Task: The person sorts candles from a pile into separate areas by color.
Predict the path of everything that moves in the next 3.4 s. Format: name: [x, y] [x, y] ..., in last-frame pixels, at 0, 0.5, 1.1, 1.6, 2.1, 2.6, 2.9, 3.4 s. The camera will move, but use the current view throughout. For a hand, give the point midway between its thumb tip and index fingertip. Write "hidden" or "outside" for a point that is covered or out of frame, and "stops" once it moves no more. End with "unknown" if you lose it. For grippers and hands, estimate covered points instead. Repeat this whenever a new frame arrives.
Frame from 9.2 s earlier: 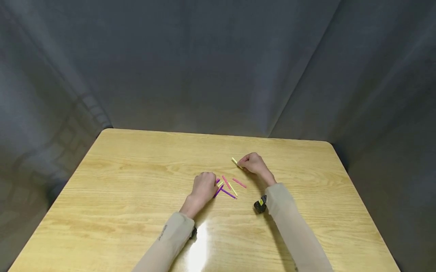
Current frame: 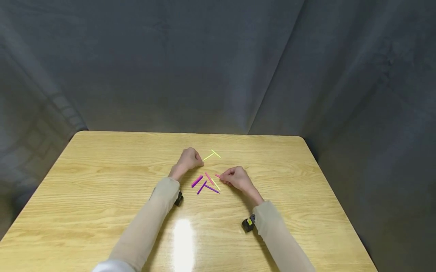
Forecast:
yellow candle: [217, 184] [217, 184] [215, 182] [214, 181] [214, 181] [219, 178] [222, 168] [224, 155]
left hand: [203, 165] [201, 171] [200, 178] stops
right hand: [223, 180] [219, 186] [218, 187] [221, 188] [220, 187] [223, 180] [227, 171] [229, 158]

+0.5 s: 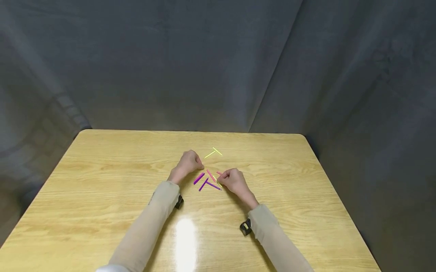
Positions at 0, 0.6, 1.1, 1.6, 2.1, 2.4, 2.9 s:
yellow candle: [217, 181] [216, 179] [215, 178] [215, 178] [220, 175] [224, 165] [226, 153]
left hand: [203, 168] [201, 176] stops
right hand: [220, 183] [220, 184] [222, 185] [221, 184] [224, 178] [228, 168] [230, 156]

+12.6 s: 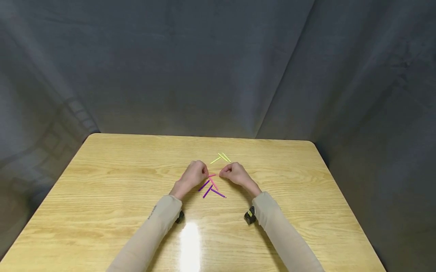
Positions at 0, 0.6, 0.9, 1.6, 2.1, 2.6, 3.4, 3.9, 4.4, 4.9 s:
pink candle: [211, 175] [200, 171] [195, 172] [189, 174] [188, 175] [188, 173] [188, 173] hidden hidden hidden
left hand: [208, 176] [197, 173] [190, 174] [184, 178] [185, 179] [182, 180] [183, 179] [194, 175] [204, 178] [207, 178]
right hand: [222, 176] [222, 177] [221, 179] [218, 184] [216, 188] [220, 186] [219, 181] stops

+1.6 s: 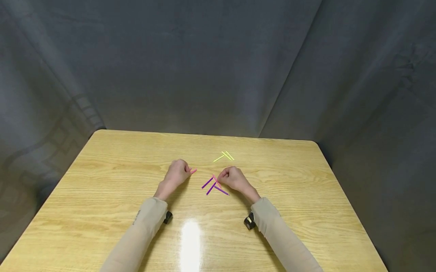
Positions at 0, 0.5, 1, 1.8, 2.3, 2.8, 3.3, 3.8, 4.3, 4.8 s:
pink candle: [217, 181] [215, 180] [217, 179] [215, 176] [214, 176] [213, 176] [215, 176] [215, 177] [209, 174] [199, 173]
left hand: [188, 175] [189, 176] [186, 177] [187, 176] [198, 173] [208, 175] [211, 176] [210, 177] [206, 175] [194, 176]

